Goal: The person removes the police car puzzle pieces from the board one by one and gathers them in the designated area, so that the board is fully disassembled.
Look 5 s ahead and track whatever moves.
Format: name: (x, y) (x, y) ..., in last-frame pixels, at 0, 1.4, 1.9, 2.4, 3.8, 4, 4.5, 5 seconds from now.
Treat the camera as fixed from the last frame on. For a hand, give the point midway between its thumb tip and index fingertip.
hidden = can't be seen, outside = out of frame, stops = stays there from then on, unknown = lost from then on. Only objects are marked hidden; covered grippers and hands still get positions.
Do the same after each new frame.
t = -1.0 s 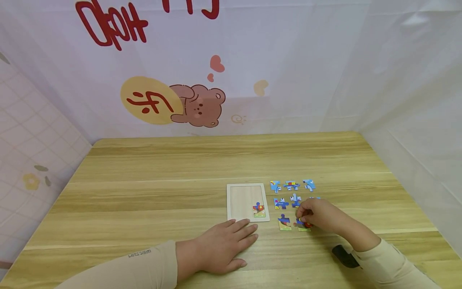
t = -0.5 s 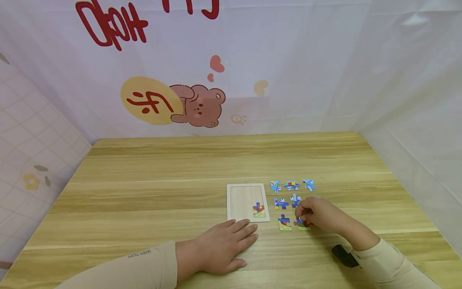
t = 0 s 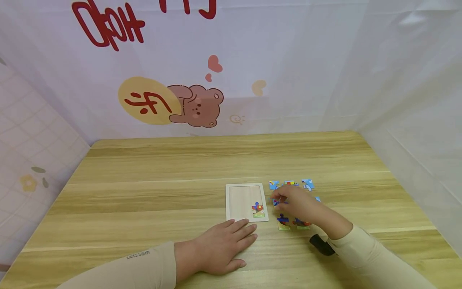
blue, red and green puzzle corner piece: (258, 210) (258, 211) (256, 210) (275, 204) (323, 220) stops
right hand: (275, 207) (258, 211) (258, 209) (277, 202) (324, 217) stops

